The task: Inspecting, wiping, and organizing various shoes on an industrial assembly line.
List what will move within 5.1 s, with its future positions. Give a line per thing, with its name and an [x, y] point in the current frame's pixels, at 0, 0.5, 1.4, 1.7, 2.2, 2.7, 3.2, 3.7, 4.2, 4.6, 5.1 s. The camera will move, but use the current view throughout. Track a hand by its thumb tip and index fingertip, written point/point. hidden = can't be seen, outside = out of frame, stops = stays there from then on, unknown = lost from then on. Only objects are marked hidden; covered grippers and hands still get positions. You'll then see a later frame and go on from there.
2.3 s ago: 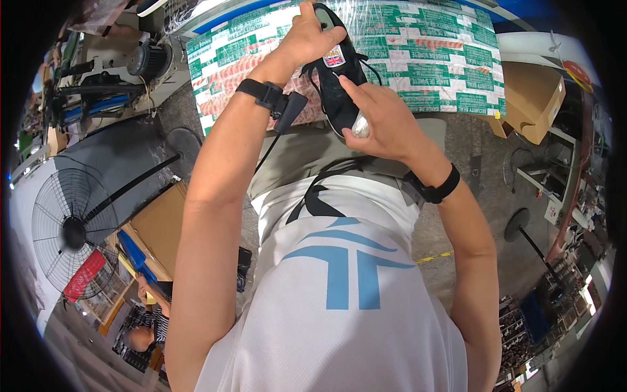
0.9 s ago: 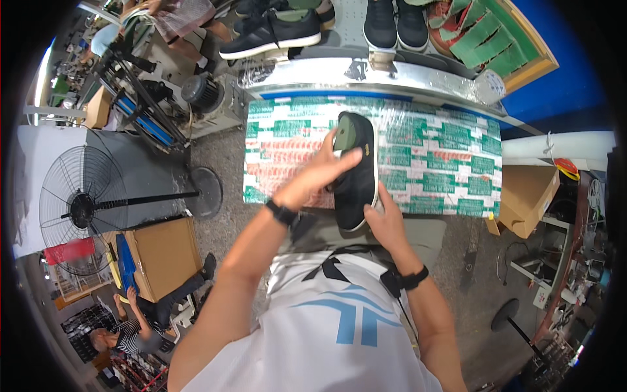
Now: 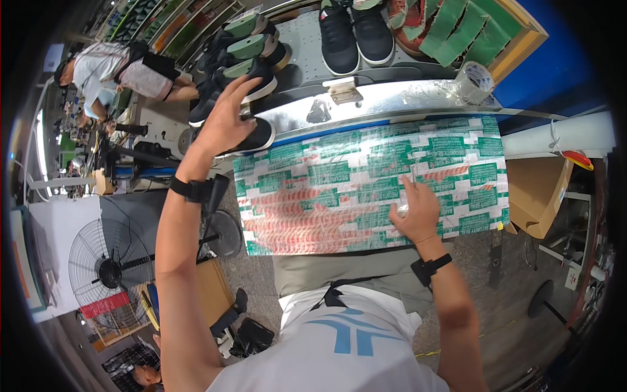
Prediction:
black sneaker with white sole: [339, 41] [335, 47] [338, 205] [339, 212] [337, 210] [331, 206] [337, 203] stops
lace hook tool with white handle: [403, 209] [396, 213] [411, 225] [380, 247] [378, 234] [332, 246] [323, 276] [344, 267] [362, 278] [350, 257] [358, 288]
left hand: [250, 121]/[255, 81] [346, 33]/[333, 38] [340, 209]/[317, 187] [338, 197]/[333, 190] [256, 208]/[262, 202] [340, 174]/[333, 137] [341, 179]/[337, 139] [344, 178]/[336, 141] [345, 171]/[331, 140] stops
right hand: [397, 205]/[405, 178] [390, 210]/[396, 193] [397, 227]/[413, 197] [369, 248]/[369, 234] [373, 230]/[374, 215] [324, 246]/[329, 209] [310, 285]/[313, 247] [328, 285]/[329, 248] [353, 280]/[361, 238] [339, 259]/[348, 219] [346, 288]/[354, 248]

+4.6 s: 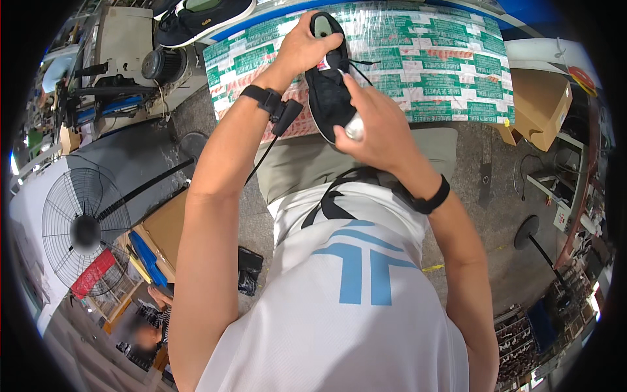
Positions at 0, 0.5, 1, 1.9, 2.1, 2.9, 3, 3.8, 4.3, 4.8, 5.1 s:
black sneaker with white sole: [328, 83] [332, 82] [331, 74] [303, 76] [254, 50] [242, 44] stops
black sneaker with white sole: hidden hidden hidden outside outside outside outside outside [343, 80] [346, 109] [343, 71]
lace hook tool with white handle: [355, 126] [369, 164] [336, 120] [395, 106] [410, 92] [418, 81] [418, 83] [415, 78] [416, 113] [372, 145] [347, 119]
left hand: [340, 39]/[322, 17] [340, 40]/[321, 15] [343, 39]/[323, 15] [310, 72]/[298, 51] [243, 62]/[242, 29] outside outside outside [342, 93]/[307, 68] [373, 43]/[389, 45] [347, 30]/[334, 5]
right hand: [340, 131]/[350, 79] [352, 167]/[359, 113] [320, 133]/[325, 84] [381, 113]/[392, 82] [397, 96]/[411, 67] [410, 77]/[418, 56] [410, 79]/[418, 59] [407, 74]/[416, 60] [405, 111]/[415, 92] [357, 153]/[372, 97] [335, 122]/[337, 70]

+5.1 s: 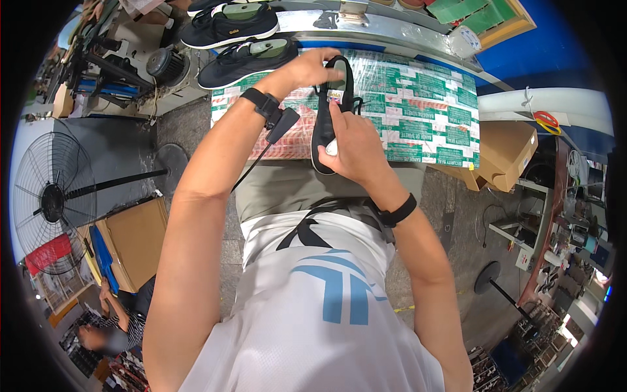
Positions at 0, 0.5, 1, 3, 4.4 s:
black sneaker with white sole: [331, 110] [335, 116] [332, 121] [335, 120] [241, 96]
lace hook tool with white handle: [332, 147] [292, 178] [364, 180] [367, 156] [384, 127]
left hand: [347, 72]/[340, 48] [342, 82]/[327, 59] [349, 85]/[333, 66] [349, 114]/[316, 82] outside
right hand: [321, 149]/[333, 103] [280, 184]/[285, 144] [349, 180]/[364, 133] [359, 157]/[374, 134] [376, 124]/[387, 107]

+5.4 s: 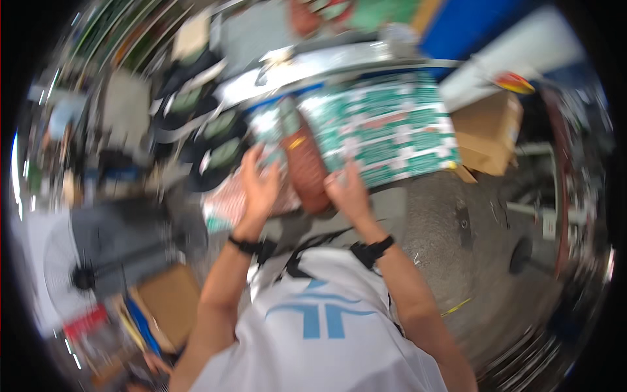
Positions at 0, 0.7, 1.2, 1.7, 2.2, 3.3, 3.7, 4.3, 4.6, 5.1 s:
reddish tan leather sneaker: [304, 159] [302, 153] [305, 153] [306, 158] [310, 161] [309, 161] [310, 160] [311, 158] [320, 160] [284, 157]
lace hook tool with white handle: [340, 179] [317, 186] [315, 199] [367, 218] [323, 195] [324, 190] [328, 216] [334, 205] [351, 174] [312, 183]
left hand: [274, 162]/[262, 146] [304, 123]/[289, 99] [309, 117]/[291, 98] [300, 117]/[286, 103] [313, 117]/[288, 102] [313, 117]/[287, 102] [313, 116]/[289, 101] [314, 117]/[289, 101] [318, 117]/[292, 102] [286, 148]/[274, 145]
right hand: [331, 176]/[347, 152] [310, 193]/[307, 154] [295, 208]/[302, 167] [357, 229]/[352, 183] [315, 199]/[306, 154] [311, 197]/[315, 162] [313, 225]/[317, 182] [326, 208]/[324, 165] [329, 189]/[339, 155] [305, 192]/[301, 174]

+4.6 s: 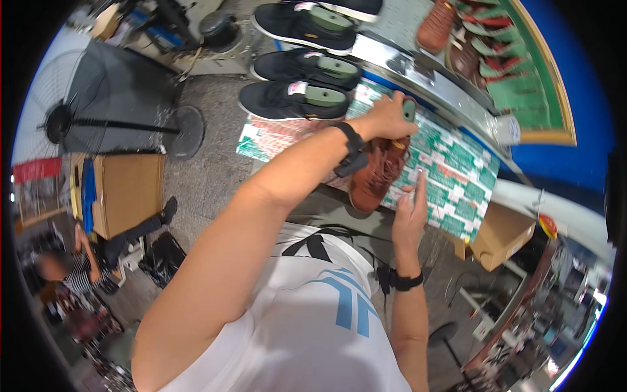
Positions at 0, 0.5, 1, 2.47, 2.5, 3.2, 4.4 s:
reddish tan leather sneaker: [380, 162] [356, 138] [412, 0] outside stops
reddish tan leather sneaker: [437, 26] [437, 26] [437, 26] [396, 86] [391, 101] [373, 162] [370, 160]
lace hook tool with white handle: [410, 199] [373, 181] [414, 176] [413, 171] [414, 171] [393, 222] [369, 208]
left hand: [411, 130]/[395, 97] [375, 136]/[358, 121] [414, 8]/outside [412, 94]/[399, 54] [405, 118]/[391, 72] [388, 145]/[391, 139] [405, 144]/[420, 107]
right hand: [388, 198]/[409, 175] [363, 185]/[369, 166] [407, 170]/[420, 159] [407, 164]/[424, 154] [408, 162]/[427, 152] [384, 218]/[404, 197] [349, 206]/[378, 173]

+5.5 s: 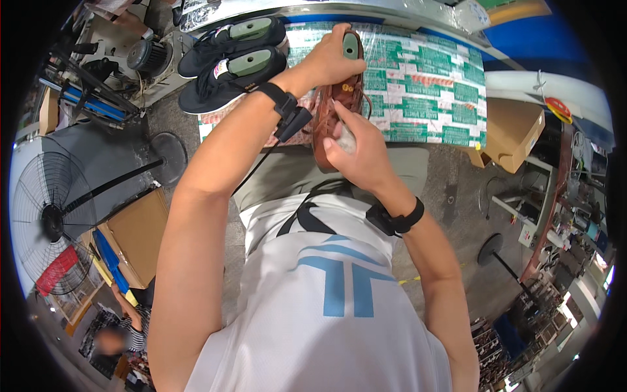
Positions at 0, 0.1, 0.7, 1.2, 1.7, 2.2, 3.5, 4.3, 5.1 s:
reddish tan leather sneaker: [338, 100] [339, 98] [338, 105] [338, 105] [325, 100] outside outside stops
dark brown striped sneaker: outside outside outside outside outside outside outside [340, 93] [339, 99]
lace hook tool with white handle: [346, 141] [332, 158] [356, 185] [353, 188] [353, 126] [387, 102] [382, 105] [362, 139] [354, 109]
left hand: [363, 65]/[344, 24] [362, 66]/[345, 25] [363, 66]/[347, 25] [361, 67]/[347, 27] [320, 73]/[312, 70] outside outside [330, 79]/[325, 48] [359, 57]/[359, 28]
right hand: [319, 153]/[334, 108] [317, 163]/[337, 115] [340, 189]/[351, 134] [341, 193]/[358, 141] [345, 121]/[344, 109] [378, 97]/[392, 75] [375, 102]/[384, 85] [345, 140]/[371, 94] [342, 107]/[344, 91]

